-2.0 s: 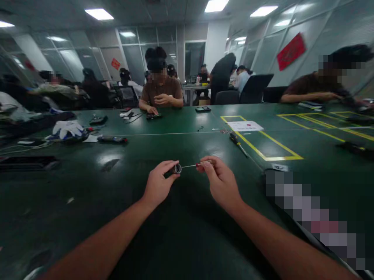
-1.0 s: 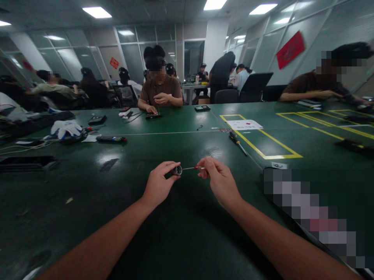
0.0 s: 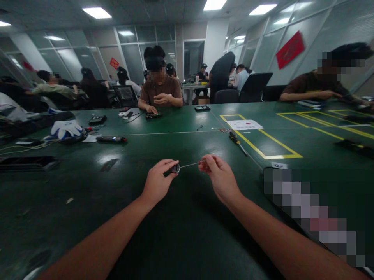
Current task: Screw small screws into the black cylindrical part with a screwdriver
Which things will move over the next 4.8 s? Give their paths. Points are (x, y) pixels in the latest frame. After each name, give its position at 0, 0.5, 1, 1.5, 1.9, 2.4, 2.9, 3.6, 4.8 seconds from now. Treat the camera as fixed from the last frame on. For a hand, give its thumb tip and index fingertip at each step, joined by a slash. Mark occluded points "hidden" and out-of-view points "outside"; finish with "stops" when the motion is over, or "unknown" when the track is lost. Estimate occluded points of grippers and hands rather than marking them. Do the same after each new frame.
small red-collared screwdriver: (199, 163) (196, 166) (198, 164) (198, 164) (198, 164) (198, 167) (202, 165) (209, 157) (209, 159)
small round metal insert: (176, 169) (177, 167) (178, 168) (178, 168) (178, 168) (179, 170) (179, 169) (186, 171) hidden
left hand: (175, 172)/(179, 161) (175, 172)/(180, 160) (176, 173)/(181, 161) (176, 173)/(180, 160) (177, 173)/(180, 159) (177, 175)/(181, 163) (175, 173)/(181, 161) (176, 174)/(180, 160) (174, 164)/(173, 165)
right hand: (206, 155)/(202, 159) (200, 160)/(197, 162) (204, 159)/(200, 161) (203, 159)/(199, 160) (203, 158)/(199, 161) (204, 156)/(199, 162) (206, 158)/(203, 164) (211, 152)/(210, 152) (202, 160)/(202, 156)

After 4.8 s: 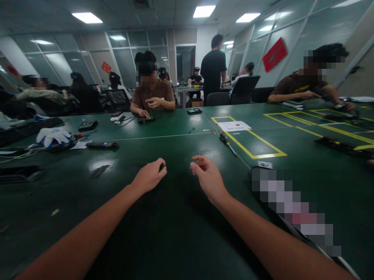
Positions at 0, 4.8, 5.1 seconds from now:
black cylindrical part with silver rim: (162, 166) (175, 171) (172, 174)
left hand: (165, 168)/(164, 169) (181, 178)/(178, 164) (177, 180)/(175, 168)

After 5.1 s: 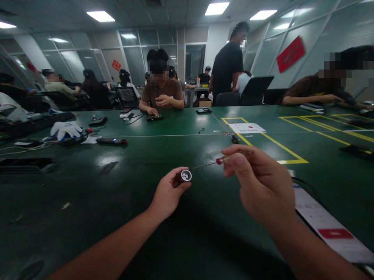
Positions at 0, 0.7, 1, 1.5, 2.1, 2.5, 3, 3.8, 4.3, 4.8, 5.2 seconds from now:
black cylindrical part with silver rim: (185, 177) (182, 178) (186, 184) (185, 180) (182, 178) stops
small red-collared screwdriver: (220, 161) (201, 175) (205, 170) (202, 175) (205, 179) (206, 177) (202, 180) (203, 179) (201, 179) (202, 179) (203, 177)
small round metal insert: (186, 176) (183, 177) (188, 183) (186, 180) (184, 177) stops
left hand: (190, 183)/(188, 169) (190, 184)/(188, 174) (193, 190)/(193, 179) (189, 186)/(189, 175) (186, 184)/(186, 170) (186, 183)/(187, 170) (187, 184)/(187, 170) (187, 184)/(187, 170) (187, 185)/(188, 172) (186, 184)/(187, 170) (186, 183)/(185, 169)
right hand: (227, 154)/(219, 155) (198, 176)/(192, 178) (198, 171)/(197, 168) (207, 175)/(202, 171) (211, 178)/(206, 175) (211, 178)/(206, 174) (206, 181)/(201, 176) (207, 182)/(202, 178) (205, 181)/(201, 176) (206, 182)/(201, 178) (209, 176)/(205, 174)

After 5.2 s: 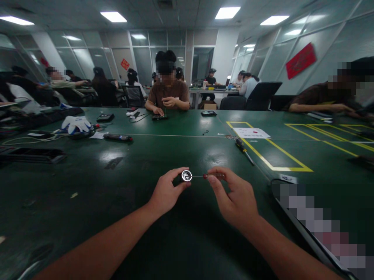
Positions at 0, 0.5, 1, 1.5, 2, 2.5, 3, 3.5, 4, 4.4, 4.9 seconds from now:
right hand: (212, 176)/(209, 174) (210, 177)/(207, 171) (210, 175)/(208, 176) (211, 171)/(207, 172) (218, 163)/(212, 167) (209, 173)/(204, 172) (207, 176)/(205, 176) (217, 177)/(206, 172) (205, 182)/(199, 164) (213, 178)/(208, 161) (212, 172)/(208, 165)

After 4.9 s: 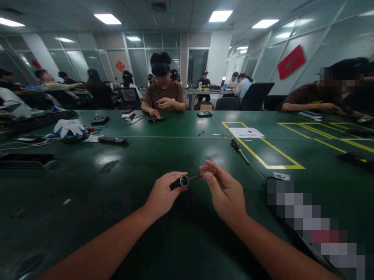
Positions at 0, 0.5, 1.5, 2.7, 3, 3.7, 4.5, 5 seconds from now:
small red-collared screwdriver: (201, 175) (208, 172) (202, 176) (201, 175) (204, 173) stops
small round metal insert: (184, 181) (184, 180) (183, 179) (183, 180) (184, 182) (183, 179) (183, 180) (191, 190)
right hand: (206, 173)/(203, 166) (212, 164)/(208, 171) (203, 174)/(201, 172) (206, 171)/(202, 171) (210, 164)/(206, 169) (212, 169)/(206, 169) (207, 172)/(203, 172) (208, 169)/(204, 171)

